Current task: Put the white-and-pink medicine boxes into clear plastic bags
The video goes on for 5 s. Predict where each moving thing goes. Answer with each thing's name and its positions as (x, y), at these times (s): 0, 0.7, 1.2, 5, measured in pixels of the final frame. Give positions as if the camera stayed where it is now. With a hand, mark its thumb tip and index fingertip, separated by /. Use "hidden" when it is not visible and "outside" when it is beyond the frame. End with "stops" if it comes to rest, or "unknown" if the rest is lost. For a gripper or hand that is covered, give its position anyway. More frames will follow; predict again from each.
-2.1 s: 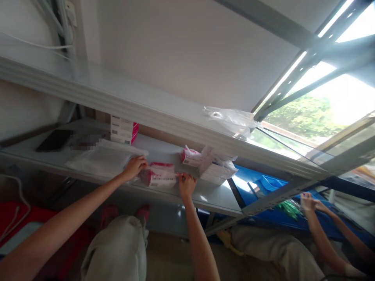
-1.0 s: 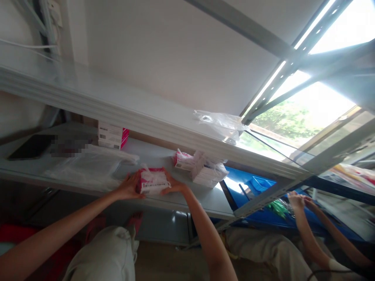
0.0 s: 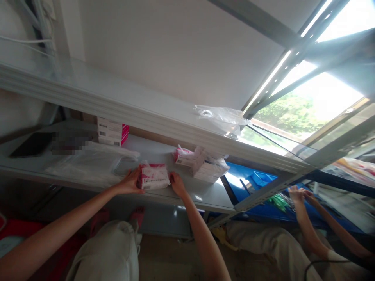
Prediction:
white-and-pink medicine box wrapped in clear bag: (155, 176) (155, 177) (154, 176) (183, 156)
left hand: (143, 192)/(146, 167) (143, 193)/(147, 168) (145, 191)/(147, 167) (164, 154)/(160, 143)
right hand: (172, 180)/(168, 179) (170, 181)/(166, 179) (173, 178)/(169, 176) (178, 159)/(177, 150)

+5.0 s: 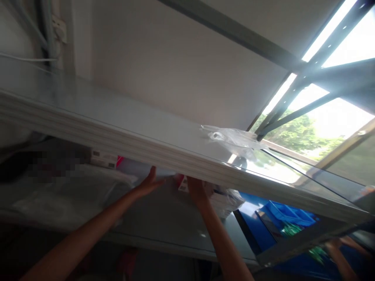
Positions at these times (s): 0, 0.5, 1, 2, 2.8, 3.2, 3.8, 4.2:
clear plastic bag: hidden (69, 196) (71, 196) (94, 203) (135, 218) (137, 207) (128, 255) (130, 250)
left hand: (164, 181)/(160, 166) (91, 210)/(92, 193) (98, 201)/(93, 201) (101, 194)/(100, 195) (139, 204)/(136, 208) (106, 200)/(107, 204) (142, 221)/(143, 224) (132, 198)/(132, 200)
right hand: (181, 187)/(179, 174) (133, 211)/(134, 198) (133, 211)/(134, 201) (133, 211)/(132, 202) (141, 207)/(140, 211) (169, 211)/(171, 213) (158, 222)/(157, 214) (175, 243)/(163, 230)

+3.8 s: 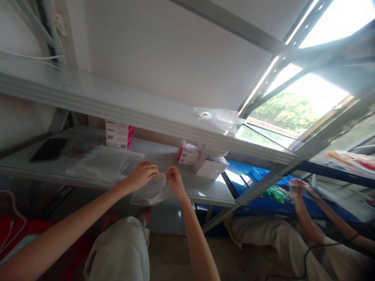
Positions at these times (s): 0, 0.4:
left hand: (157, 174)/(158, 176) (149, 159)/(148, 162)
right hand: (167, 175)/(166, 171) (179, 179)/(171, 173)

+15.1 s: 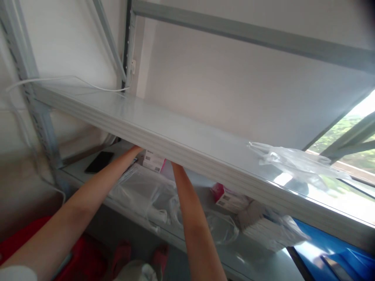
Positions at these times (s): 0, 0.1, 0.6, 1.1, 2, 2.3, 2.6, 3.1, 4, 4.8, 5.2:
clear plastic bag: (207, 223) (207, 223) (207, 223) (207, 223) (207, 223) (207, 223) (207, 223) (207, 223) (205, 224) (202, 207) (199, 208)
white-and-pink medicine box: hidden hidden hidden (178, 166) (217, 248) (209, 241) (208, 227) (199, 214) (201, 222) (200, 219) (201, 219)

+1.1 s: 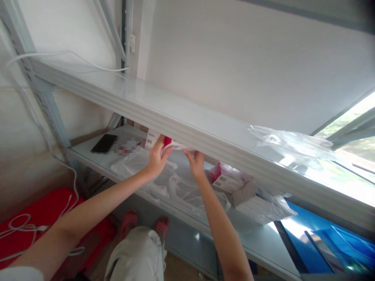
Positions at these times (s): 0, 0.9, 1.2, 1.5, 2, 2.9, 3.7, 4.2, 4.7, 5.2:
clear plastic bag: (195, 196) (195, 196) (195, 196) (195, 196) (195, 196) (200, 196) (199, 183) (196, 183) (193, 187) (193, 189)
white-and-pink medicine box: (178, 145) (209, 215) (203, 210) (203, 199) (196, 190) (197, 195) (196, 193) (197, 192) (193, 194) (193, 194)
left hand: (170, 145)/(169, 136) (194, 223)/(199, 206) (190, 213)/(193, 196) (192, 202)/(194, 187) (185, 193)/(189, 179) (174, 184)/(178, 192) unknown
right hand: (184, 148)/(190, 139) (213, 231)/(218, 212) (207, 217)/(210, 203) (207, 205)/(210, 193) (201, 197)/(204, 190) (221, 209)/(222, 208) (233, 181)/(226, 177) (219, 172)/(215, 178) (205, 166)/(207, 172) (200, 175)/(198, 180)

